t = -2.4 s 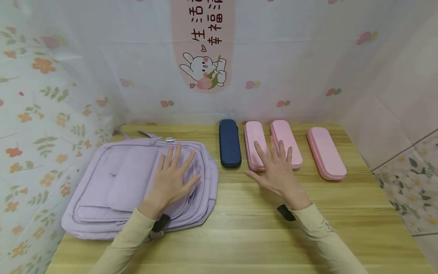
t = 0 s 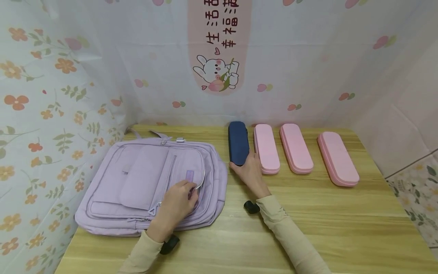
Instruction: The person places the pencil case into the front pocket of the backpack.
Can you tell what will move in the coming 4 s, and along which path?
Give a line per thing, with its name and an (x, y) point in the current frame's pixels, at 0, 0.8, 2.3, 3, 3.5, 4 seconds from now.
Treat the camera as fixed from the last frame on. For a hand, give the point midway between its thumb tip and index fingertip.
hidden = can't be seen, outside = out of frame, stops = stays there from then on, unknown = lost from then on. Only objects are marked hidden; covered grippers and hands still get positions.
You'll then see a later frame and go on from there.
navy blue pencil case: (239, 143) (238, 143) (218, 153) (208, 166) (198, 179) (192, 181)
left hand: (197, 190) (181, 177) (150, 167) (142, 165) stops
right hand: (243, 156) (243, 156) (228, 167) (223, 179) (216, 186) (212, 184)

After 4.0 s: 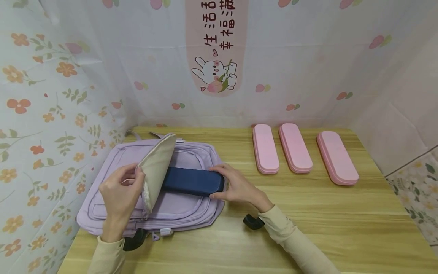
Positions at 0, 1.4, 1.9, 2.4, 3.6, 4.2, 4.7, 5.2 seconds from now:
navy blue pencil case: (191, 181) (171, 190) stops
right hand: (211, 184) (185, 192) (182, 191) (183, 190) (242, 153) (265, 155) (270, 158) (270, 159)

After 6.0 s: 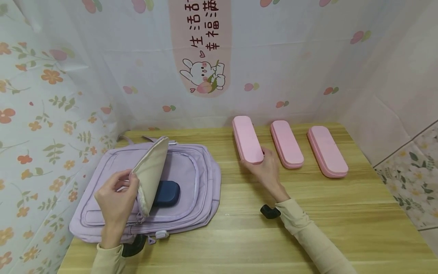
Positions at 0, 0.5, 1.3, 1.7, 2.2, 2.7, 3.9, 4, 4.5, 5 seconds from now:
pink pencil case: (248, 140) (235, 142) (211, 154) (198, 164) (188, 174) (184, 168) (173, 166) stops
right hand: (254, 155) (242, 158) (221, 170) (213, 178) (208, 182) (206, 170) (192, 165) (190, 166) (185, 167) (191, 165)

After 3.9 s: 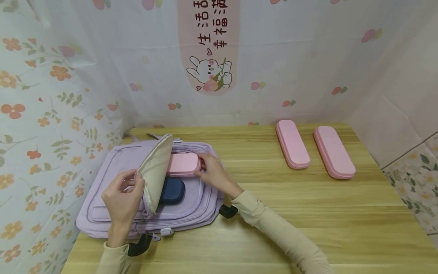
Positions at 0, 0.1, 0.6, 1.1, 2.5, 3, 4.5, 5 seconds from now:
pink pencil case: (293, 144) (293, 144) (293, 144) (293, 144) (293, 144) (293, 144) (292, 141) (282, 140)
right hand: (197, 163) (196, 165) (191, 166) (196, 164) (266, 153) (292, 155) (300, 159) (292, 160)

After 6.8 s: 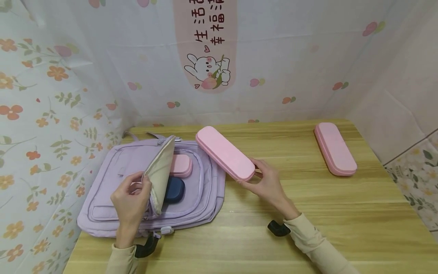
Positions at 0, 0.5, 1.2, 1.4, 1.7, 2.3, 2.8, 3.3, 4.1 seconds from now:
pink pencil case: (225, 154) (214, 166) (202, 183) (200, 182) (196, 181) (183, 182) (177, 181) (173, 180) (181, 180)
left hand: (146, 176) (146, 175) (147, 170) (148, 168) (148, 168) (153, 167) (153, 167) (155, 167) (161, 171)
right hand: (245, 172) (237, 180) (231, 188) (230, 185) (229, 181) (211, 184) (203, 181) (194, 181) (195, 178)

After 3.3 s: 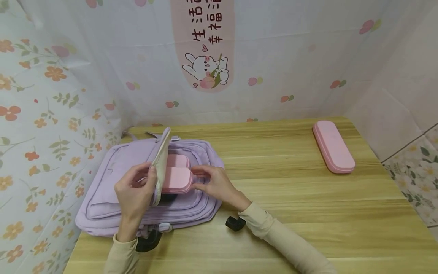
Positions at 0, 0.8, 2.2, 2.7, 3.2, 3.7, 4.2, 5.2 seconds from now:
left hand: (154, 167) (160, 170) (168, 173) (169, 174) (169, 174) (171, 174) (169, 174) (167, 175)
right hand: (193, 180) (194, 177) (245, 158) (275, 151) (306, 150) (338, 152) (341, 159) (342, 157)

